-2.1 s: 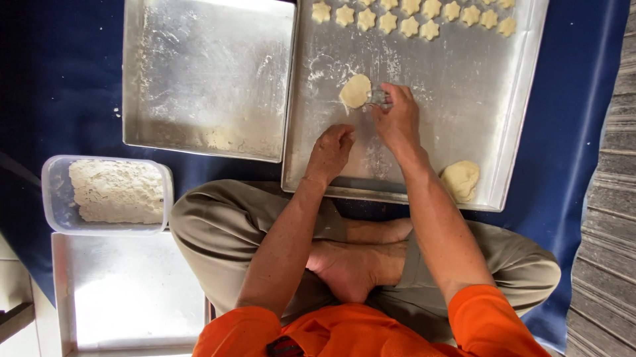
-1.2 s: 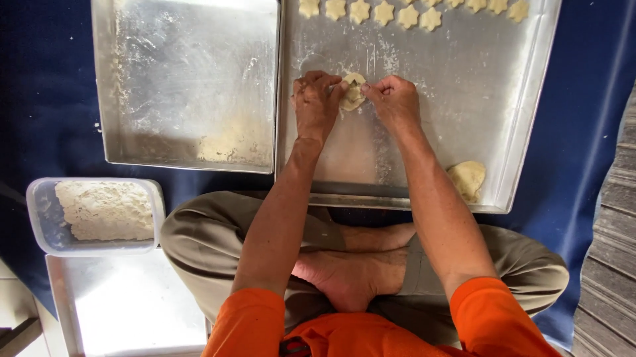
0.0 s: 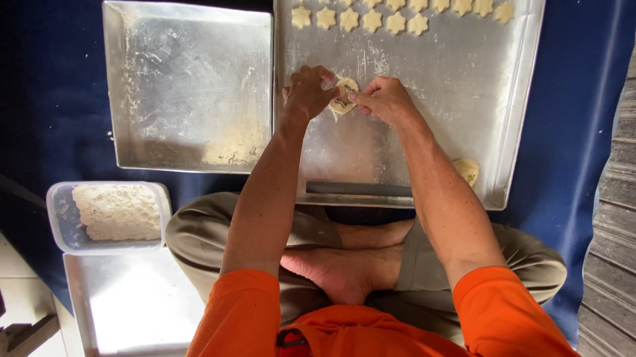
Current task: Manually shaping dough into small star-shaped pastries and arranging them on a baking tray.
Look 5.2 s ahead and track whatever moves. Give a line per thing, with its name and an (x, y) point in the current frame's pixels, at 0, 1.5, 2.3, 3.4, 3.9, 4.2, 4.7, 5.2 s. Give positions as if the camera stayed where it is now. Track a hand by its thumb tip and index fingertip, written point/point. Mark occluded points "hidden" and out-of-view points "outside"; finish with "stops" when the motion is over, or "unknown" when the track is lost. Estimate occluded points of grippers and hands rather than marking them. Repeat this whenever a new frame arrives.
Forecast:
metal star cookie cutter: (344, 96) (344, 95) (348, 94) (353, 90) (367, 156) (365, 163) (361, 162) (366, 164)
star-shaped dough pastry: hidden hidden hidden (353, 88) (366, 155) (365, 161) (359, 164) hidden
flattened dough scrap: (344, 96) (344, 96) (341, 101) (348, 179) (336, 178) (329, 178) stops
left hand: (339, 92)/(330, 87) (339, 104)/(329, 82) (340, 90)/(337, 80) (343, 158)/(344, 156) (342, 157)/(339, 150) (354, 166)/(354, 155) (354, 173)/(354, 155) (355, 170)/(357, 161)
right hand: (352, 99)/(363, 102) (356, 90)/(358, 87) (357, 104)/(350, 93) (345, 102)/(360, 80) (360, 169)/(373, 149) (358, 176)/(373, 157) (359, 172)/(365, 158) (362, 170)/(366, 160)

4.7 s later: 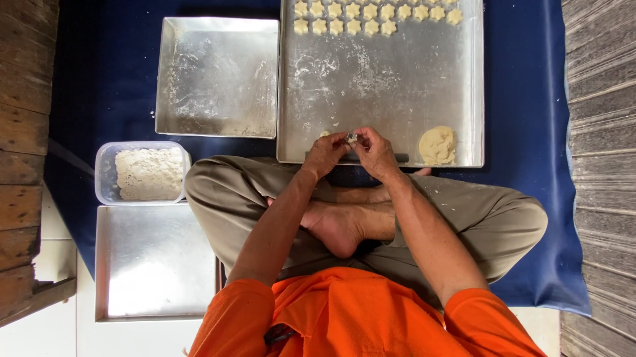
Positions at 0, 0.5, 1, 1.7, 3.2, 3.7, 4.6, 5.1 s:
metal star cookie cutter: (353, 138) (357, 139) (359, 138) (360, 137) (353, 136) (302, 112) (304, 109) (299, 94)
star-shaped dough pastry: (352, 140) hidden hidden hidden hidden (338, 135) (360, 122) (400, 73)
left hand: (348, 147)/(347, 137) (349, 145)/(350, 140) (350, 145)/(353, 137) (354, 138)/(353, 129) (345, 137)/(347, 134) (296, 123)/(299, 121) (304, 122)/(306, 117) (307, 116)/(310, 113)
right hand: (352, 145)/(355, 133) (355, 144)/(356, 135) (359, 142)/(359, 135) (358, 141)/(357, 131) (352, 145)/(358, 117) (341, 146)/(339, 129) (361, 134)/(364, 115) (397, 90)/(404, 76)

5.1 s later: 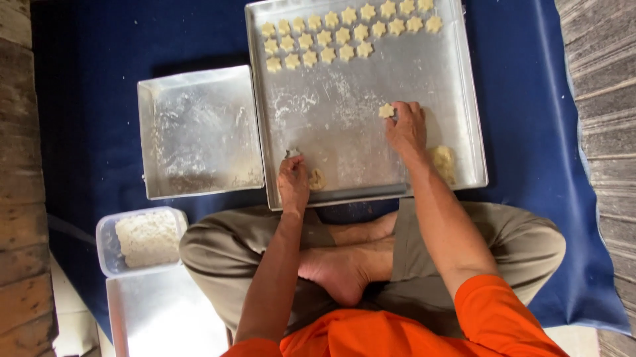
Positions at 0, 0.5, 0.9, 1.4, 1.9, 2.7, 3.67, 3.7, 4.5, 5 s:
star-shaped dough pastry: (387, 111) (376, 30) (373, 23) (375, 25) (378, 34) stops
left hand: (300, 164)/(303, 159) (306, 149)/(311, 146) (308, 147)/(312, 145) (311, 151)/(316, 147) (313, 148)/(316, 144) (318, 166)/(321, 156) (352, 178)/(357, 164) (361, 178)/(368, 162) (408, 172)/(406, 172) (355, 161)/(361, 143)
right hand: (388, 121)/(393, 107) (379, 55)/(387, 37) (376, 53)/(383, 43) (378, 54)/(384, 43) (378, 54)/(390, 38) (432, 166)/(451, 153) (430, 154)/(441, 146) (430, 154)/(440, 147) (424, 179)/(423, 175) (378, 169)/(375, 160)

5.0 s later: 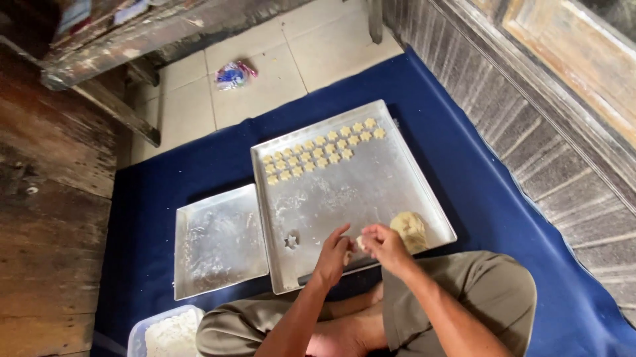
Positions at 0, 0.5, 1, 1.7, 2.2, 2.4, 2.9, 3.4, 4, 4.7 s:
small dough ball: (362, 243) (332, 265) (340, 248) (339, 243) (341, 244) (343, 242) (335, 242) stops
left hand: (346, 240)/(350, 227) (315, 257)/(333, 245) (334, 251)/(338, 247) (339, 249)/(342, 244) (335, 249)/(341, 243) (334, 246)/(340, 242) (334, 245)/(338, 242) (336, 245)/(333, 239) stops
right hand: (366, 242)/(362, 236) (335, 270)/(330, 260) (345, 246)/(342, 241) (343, 246)/(340, 234) (348, 243)/(342, 243) (346, 239)/(347, 237) (341, 246)/(341, 240) (342, 240)/(338, 232) (346, 236)/(341, 229) (346, 240)/(343, 240)

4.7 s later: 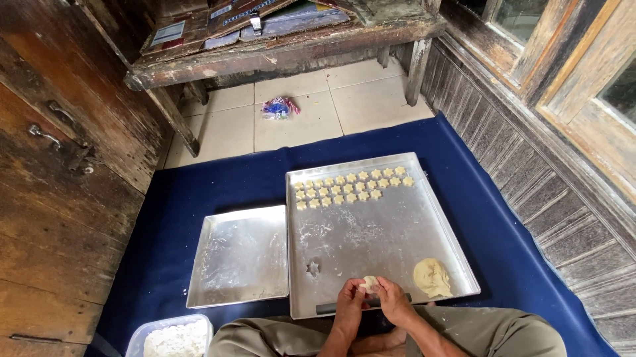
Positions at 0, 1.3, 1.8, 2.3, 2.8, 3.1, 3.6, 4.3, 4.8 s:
right hand: (377, 287)/(372, 287) (372, 293)/(375, 293) (373, 286)/(371, 282) (370, 291)/(374, 289) (373, 286)/(372, 279) (365, 292)/(367, 272) (372, 290)/(371, 276) (369, 289)/(366, 283) (374, 283)/(369, 274)

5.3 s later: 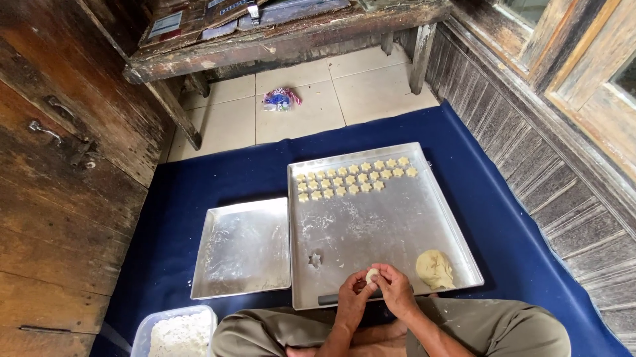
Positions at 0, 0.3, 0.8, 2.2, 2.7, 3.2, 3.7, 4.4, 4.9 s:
small dough ball: (373, 276) (374, 280) (370, 282) (368, 286) (367, 296) (373, 306) (370, 304) (373, 308) (368, 305)
left hand: (371, 286)/(369, 275) (366, 284)/(371, 283) (362, 280)/(367, 279) (361, 286)/(368, 288) (358, 294)/(362, 298) (366, 305)/(369, 305) (360, 303)/(363, 300) (368, 308)/(375, 319) (371, 307)/(367, 304)
right hand: (374, 278)/(372, 268) (377, 274)/(373, 276) (369, 282)/(373, 289) (375, 283)/(373, 288) (373, 296)/(372, 295) (383, 298)/(377, 299) (376, 301)/(372, 297) (376, 300)/(374, 309) (371, 301)/(370, 319)

